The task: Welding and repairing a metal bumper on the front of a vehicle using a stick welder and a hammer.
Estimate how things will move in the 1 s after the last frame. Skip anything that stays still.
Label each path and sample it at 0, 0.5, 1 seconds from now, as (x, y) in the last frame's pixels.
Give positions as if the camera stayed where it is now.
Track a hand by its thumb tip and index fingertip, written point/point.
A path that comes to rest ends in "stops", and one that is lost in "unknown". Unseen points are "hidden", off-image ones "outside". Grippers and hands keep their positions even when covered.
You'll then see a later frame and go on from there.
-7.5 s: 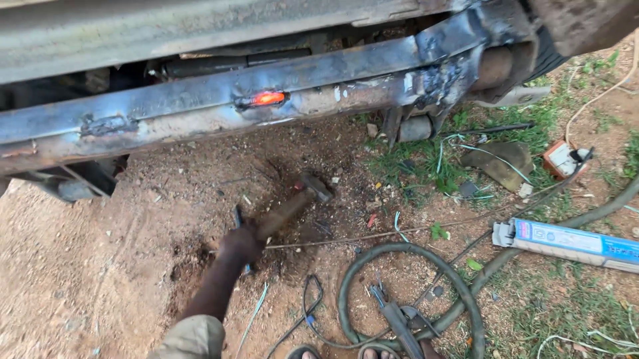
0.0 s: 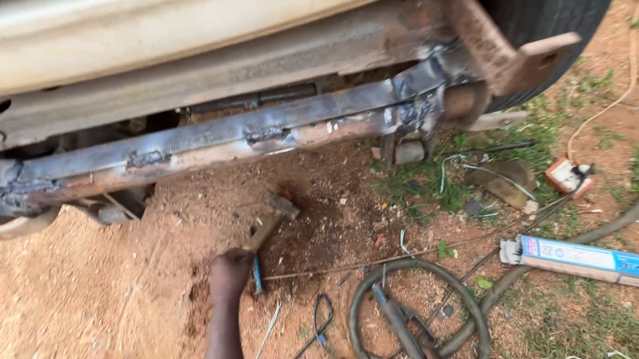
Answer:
hammer with wooden handle: (264, 231) (308, 213) (308, 213)
left hand: (250, 252)/(242, 259) (327, 272)/(325, 275) (289, 293)/(284, 292)

